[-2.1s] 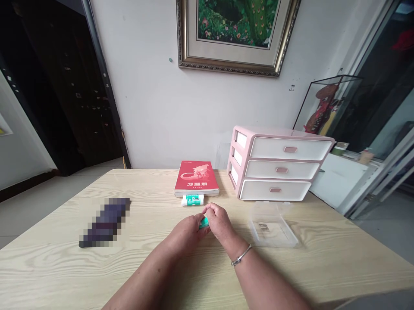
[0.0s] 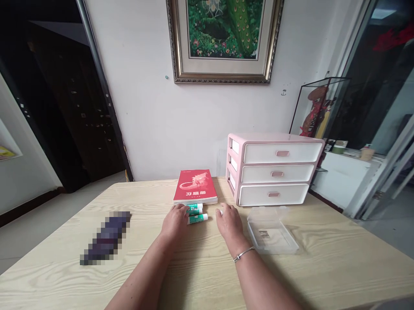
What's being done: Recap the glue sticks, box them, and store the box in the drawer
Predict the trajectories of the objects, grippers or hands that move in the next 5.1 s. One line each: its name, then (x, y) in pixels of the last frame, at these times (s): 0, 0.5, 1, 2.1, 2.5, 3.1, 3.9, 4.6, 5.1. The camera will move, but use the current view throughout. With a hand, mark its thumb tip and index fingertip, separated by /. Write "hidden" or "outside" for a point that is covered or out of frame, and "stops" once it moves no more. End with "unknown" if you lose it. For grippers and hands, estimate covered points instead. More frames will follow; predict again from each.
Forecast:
green and white glue stick: (194, 212) (195, 211) (190, 207) (207, 230) (202, 236) (210, 234) (200, 226) stops
green and white glue stick: (194, 207) (194, 207) (194, 207) (194, 207) (194, 207) (194, 207) (194, 207) (191, 209) (211, 220)
white glue stick cap: (201, 211) (201, 210) (202, 211) hidden hidden hidden (218, 219) stops
left hand: (186, 213)/(190, 209) (190, 216)/(190, 216) (196, 207)/(195, 208) (210, 243)/(208, 240) (211, 248)/(204, 245) (204, 238)/(209, 234) (189, 211)/(193, 207) (187, 212)/(187, 211) (207, 225)/(209, 223)
right hand: (219, 210)/(221, 205) (222, 207)/(220, 203) (215, 203)/(209, 208) (211, 219)/(204, 219) (223, 209)/(217, 211) (228, 216)/(226, 211) (224, 207)/(220, 206) (223, 204)/(218, 205) (216, 205)/(213, 214)

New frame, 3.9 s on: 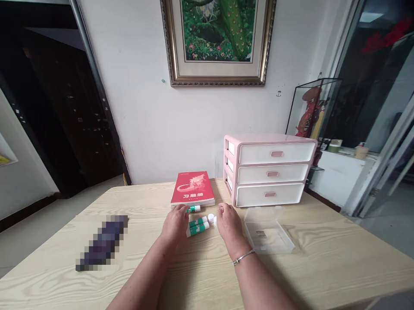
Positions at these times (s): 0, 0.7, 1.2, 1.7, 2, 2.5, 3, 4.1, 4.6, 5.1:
green and white glue stick: (191, 209) (188, 212) (207, 222) (206, 229) (185, 216) (189, 213) (195, 216) hidden hidden hidden
white glue stick cap: (198, 208) (194, 209) hidden hidden hidden hidden (209, 215) stops
left hand: (186, 214)/(190, 210) (185, 215)/(184, 213) (203, 227)/(206, 225) (208, 236)/(207, 237) (193, 217)/(191, 222) (188, 216)/(190, 209) (193, 217)/(196, 213) (134, 199)/(155, 252) (154, 190)/(166, 226) (160, 192)/(165, 232)
right hand: (221, 208)/(218, 208) (219, 206)/(215, 207) (213, 207)/(210, 216) (211, 218)/(204, 219) (226, 204)/(221, 203) (225, 217)/(223, 213) (219, 224)/(212, 217) (228, 186)/(223, 232) (219, 182)/(213, 216) (215, 186)/(211, 220)

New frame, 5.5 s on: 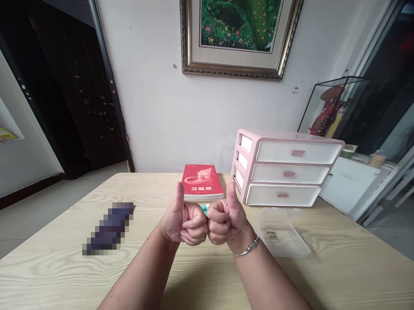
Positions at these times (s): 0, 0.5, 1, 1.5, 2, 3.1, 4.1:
white glue stick cap: (223, 218) (223, 218) (225, 217) (224, 218) (219, 204) (214, 208) (212, 213)
left hand: (178, 183)/(183, 225) (176, 180)/(182, 210) (208, 228)/(207, 220) (209, 227)/(208, 222) (211, 213)/(210, 215) (209, 218)/(212, 215) (210, 220)/(211, 221)
right hand: (232, 182)/(229, 218) (233, 178)/(232, 201) (221, 218)/(224, 213) (223, 222)/(221, 217) (222, 200)/(216, 200) (217, 206)/(211, 202) (213, 207)/(216, 216)

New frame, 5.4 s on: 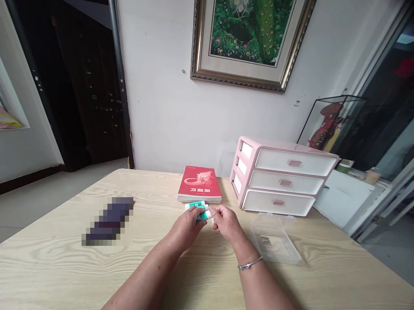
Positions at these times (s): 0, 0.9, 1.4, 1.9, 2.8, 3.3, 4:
green and white glue stick: (202, 216) (204, 218) (201, 215) (191, 220) (189, 221) (202, 216) (272, 237)
white glue stick cap: (209, 214) (211, 216) (206, 210) (195, 211) (189, 212) (202, 207) (262, 234)
left hand: (205, 221)/(207, 216) (202, 221)/(208, 214) (207, 217)/(208, 218) (195, 201)/(196, 222) (191, 204)/(192, 220) unknown
right hand: (210, 206)/(212, 216) (210, 206)/(212, 219) (214, 204)/(213, 218) (213, 205)/(213, 217) (214, 204)/(213, 215) (201, 217)/(200, 207) (275, 244)/(271, 239)

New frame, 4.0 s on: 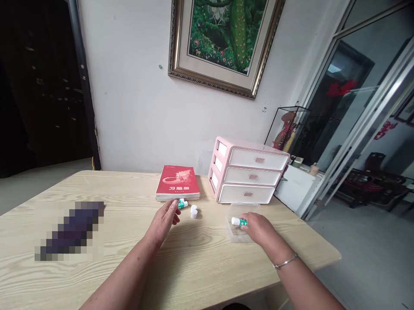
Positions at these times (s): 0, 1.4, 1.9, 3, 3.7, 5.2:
white glue stick cap: (194, 214) (195, 212) (195, 203) (193, 205) (190, 207) (191, 211)
left hand: (178, 201)/(182, 203) (174, 217)/(177, 210) (182, 210)/(183, 208) (189, 212)/(186, 220) (190, 213)/(187, 220) (191, 217)/(190, 219)
right hand: (245, 228)/(241, 224) (193, 214)/(195, 211) (198, 201)/(196, 201) (196, 204)/(192, 199) (194, 207)/(189, 201) (191, 207)/(191, 210)

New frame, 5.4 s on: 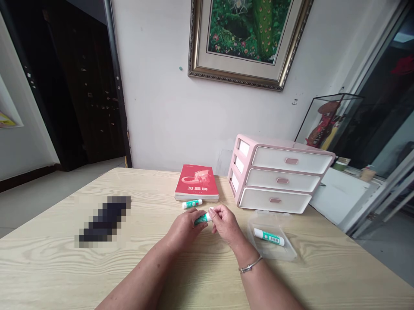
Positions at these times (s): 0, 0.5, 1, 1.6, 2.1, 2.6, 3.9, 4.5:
green and white glue stick: (202, 219) (205, 220) (201, 217) (204, 222) (189, 221) (183, 219) (209, 218) (270, 240)
white glue stick cap: (210, 216) (214, 219) (208, 215) (211, 216) (193, 210) (184, 208) (206, 209) (259, 236)
left hand: (207, 223)/(208, 218) (207, 223)/(210, 218) (206, 221)/(206, 218) (208, 225)/(208, 219) (195, 201)/(194, 222) (185, 201)/(186, 219) (202, 209)/(210, 202) (193, 202)/(198, 199)
right hand: (209, 208)/(212, 214) (212, 208)/(214, 216) (208, 211)/(207, 211) (213, 206)/(213, 218) (217, 204)/(213, 215) (215, 205)/(212, 216) (210, 221)/(208, 212) (275, 244)/(271, 241)

